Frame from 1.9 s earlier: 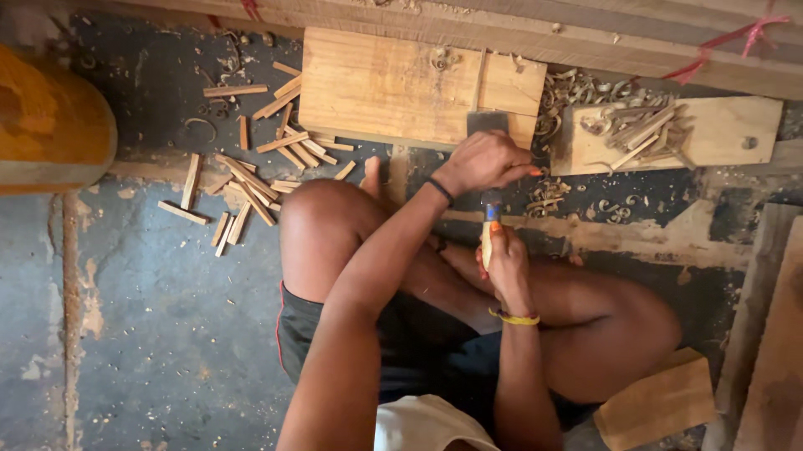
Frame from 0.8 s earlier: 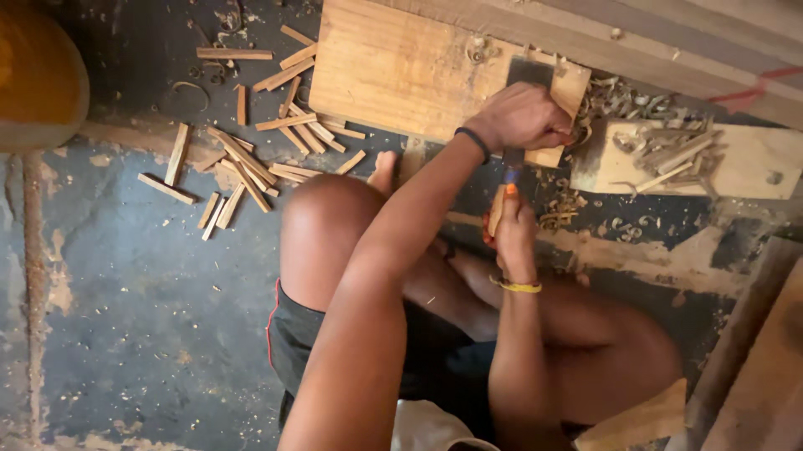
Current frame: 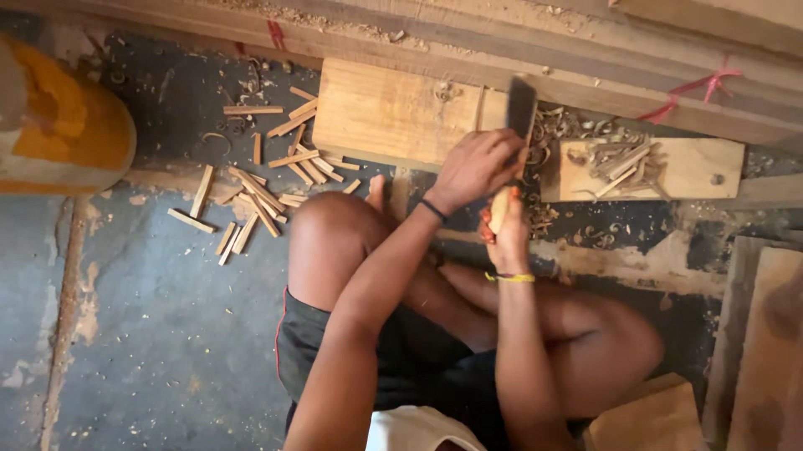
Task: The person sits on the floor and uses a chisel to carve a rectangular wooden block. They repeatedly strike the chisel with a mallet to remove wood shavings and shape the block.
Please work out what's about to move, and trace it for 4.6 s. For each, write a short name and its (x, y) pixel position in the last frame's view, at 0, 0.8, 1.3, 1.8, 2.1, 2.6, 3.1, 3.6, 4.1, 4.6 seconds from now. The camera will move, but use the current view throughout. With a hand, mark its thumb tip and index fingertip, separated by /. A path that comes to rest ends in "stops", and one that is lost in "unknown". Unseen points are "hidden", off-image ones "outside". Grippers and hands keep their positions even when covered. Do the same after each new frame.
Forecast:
wide-blade chisel with wooden handle: (513, 153) (505, 201) (488, 184) (482, 171) (492, 172) (522, 235) (489, 160) (493, 169) (498, 174) (494, 184)
thin wooden stick: (479, 108) (484, 153) (654, 172) hidden hidden hidden hidden hidden hidden hidden
left hand: (516, 169)/(516, 145) (457, 160)/(454, 150) (633, 183)/(625, 172) (653, 181)/(637, 160) (509, 255)/(493, 250) (308, 282)/(293, 276) (256, 264)/(219, 255) (288, 255)/(255, 233) (223, 232)/(206, 216) (229, 198)/(234, 199)
right hand: (517, 193)/(494, 205) (503, 227)/(489, 234) (482, 226)/(476, 230) (486, 215)/(475, 217) (485, 208)/(472, 217) (498, 254)/(503, 261) (461, 183)/(470, 197) (468, 196)/(475, 210) (469, 199)/(475, 205) (469, 215)/(476, 220)

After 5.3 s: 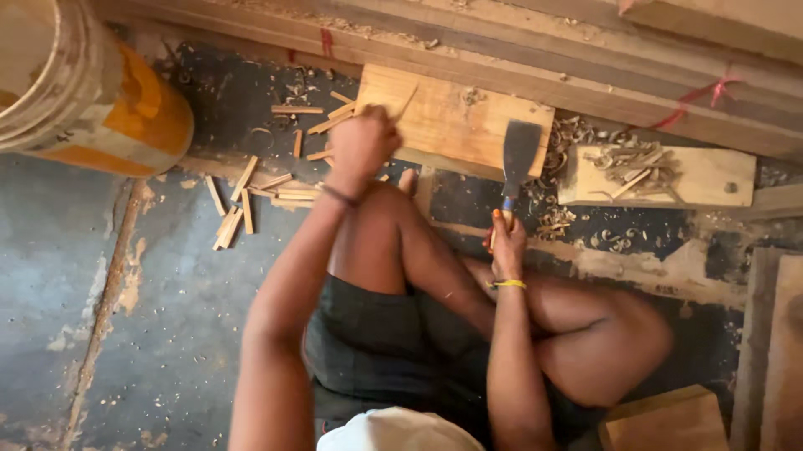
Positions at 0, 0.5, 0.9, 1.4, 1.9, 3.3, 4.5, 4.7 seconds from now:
wide-blade chisel with wooden handle: (512, 187) (503, 184) (513, 188) (531, 199) (530, 205) (500, 206) (510, 158) (510, 162)
thin wooden stick: (404, 105) (488, 109) (494, 115) (498, 120) stops
left hand: (394, 130)/(383, 127) (484, 127)/(480, 121) (501, 145)/(482, 140) (490, 144)/(482, 138) (508, 140)/(496, 117) (540, 210)/(518, 201) (554, 155)/(537, 151) (555, 166)/(543, 161)
right hand: (497, 212)/(497, 223) (493, 210)/(491, 225) (514, 214)/(505, 226) (525, 230)/(522, 236) (526, 235)/(519, 244) (504, 239)/(494, 252) (507, 185)/(496, 200) (514, 188)/(502, 202)

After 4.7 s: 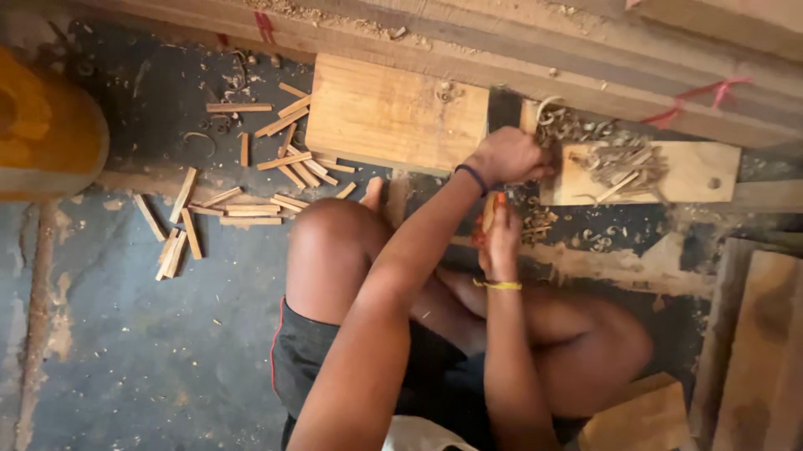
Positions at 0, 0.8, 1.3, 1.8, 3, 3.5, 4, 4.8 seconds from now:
wide-blade chisel with wooden handle: (499, 165) (505, 219) (504, 219) (497, 216) (490, 197) (491, 184) (498, 152) (505, 157)
left hand: (552, 174)/(537, 165) (553, 219)/(527, 217) (550, 219)/(529, 215) (542, 204)/(524, 205) (535, 189)/(535, 189) (540, 173)/(535, 175) (551, 152)/(536, 151) (555, 140)/(540, 139)
right hand: (505, 197)/(490, 211) (511, 255)/(502, 265) (513, 256)/(503, 262) (505, 252)/(495, 264) (485, 237)/(477, 249) (488, 221)/(478, 233) (495, 198)/(483, 214) (498, 182)/(487, 201)

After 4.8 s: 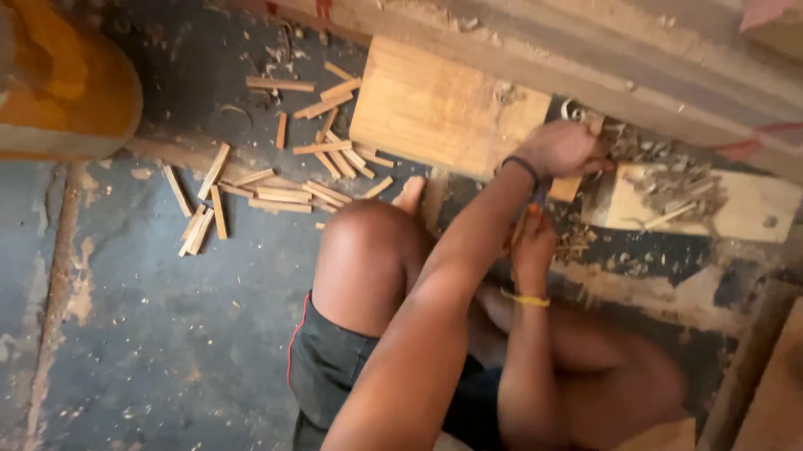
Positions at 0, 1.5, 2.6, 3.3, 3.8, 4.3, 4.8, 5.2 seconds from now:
wide-blade chisel with wooden handle: (547, 173) (551, 223) (533, 243) (520, 226) (530, 183) (532, 167) (539, 232) (530, 227)
thin wooden stick: hidden (544, 133) (560, 119) stops
left hand: (606, 162)/(588, 158) (527, 166)/(527, 141) (584, 261)/(559, 246) (569, 232)/(557, 223) (581, 179)/(574, 177) (594, 171)/(571, 162) (590, 244)/(574, 233) (580, 234)/(568, 225)
right hand: (536, 200)/(520, 216) (538, 255)/(529, 267) (532, 279)/(516, 287) (511, 262)/(498, 270) (518, 216)/(503, 230) (524, 204)/(507, 212) (533, 265)/(516, 276) (523, 261)/(507, 268)

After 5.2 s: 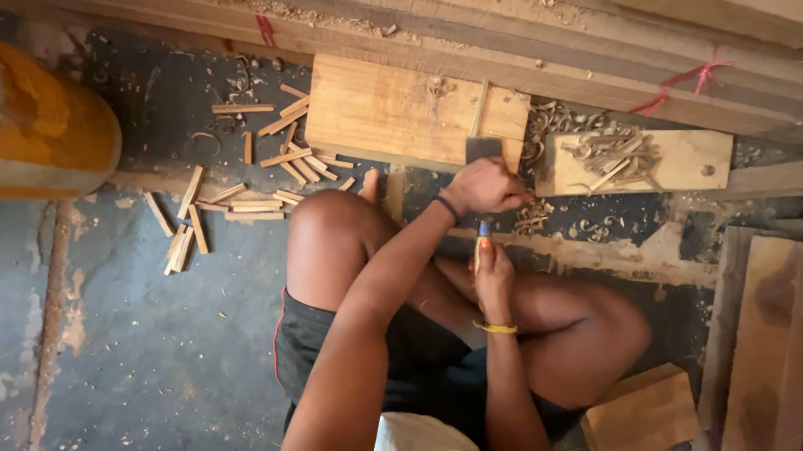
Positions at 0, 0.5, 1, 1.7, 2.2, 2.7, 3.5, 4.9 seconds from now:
wide-blade chisel with wooden handle: (484, 207) (480, 200) (478, 191) (483, 157) (494, 177) (485, 184) (483, 166) (514, 203)
left hand: (525, 202)/(515, 198) (524, 188)/(503, 186) (522, 182)/(504, 178) (528, 139)/(517, 139) (540, 175)/(520, 168) (526, 183)/(511, 179) (526, 159)/(517, 152) (472, 168)/(471, 135)
right hand: (486, 241)/(475, 252) (478, 235)/(469, 247) (475, 223)/(467, 237) (481, 186)/(471, 207) (495, 206)/(480, 217) (482, 216)/(473, 230) (479, 192)/(470, 212) (493, 229)/(493, 240)

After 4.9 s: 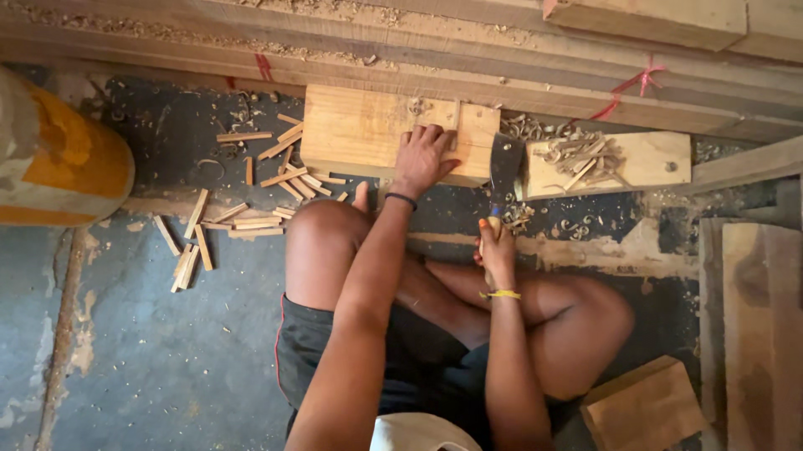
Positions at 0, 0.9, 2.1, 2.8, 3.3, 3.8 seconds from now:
wide-blade chisel with wooden handle: (499, 195) (490, 202) (475, 205) (472, 204) (466, 203) (465, 194)
thin wooden stick: (455, 124) (455, 108) (449, 116) stops
left hand: (457, 164)/(453, 134) (485, 160)/(474, 119) (513, 193)/(492, 194) (505, 188)/(500, 188) (501, 184)/(483, 189) (503, 181)/(481, 184)
right hand: (482, 221)/(483, 232) (491, 230)/(484, 238) (490, 235)/(478, 246) (480, 236)/(472, 248) (470, 232)/(463, 245) (467, 227)/(462, 241)

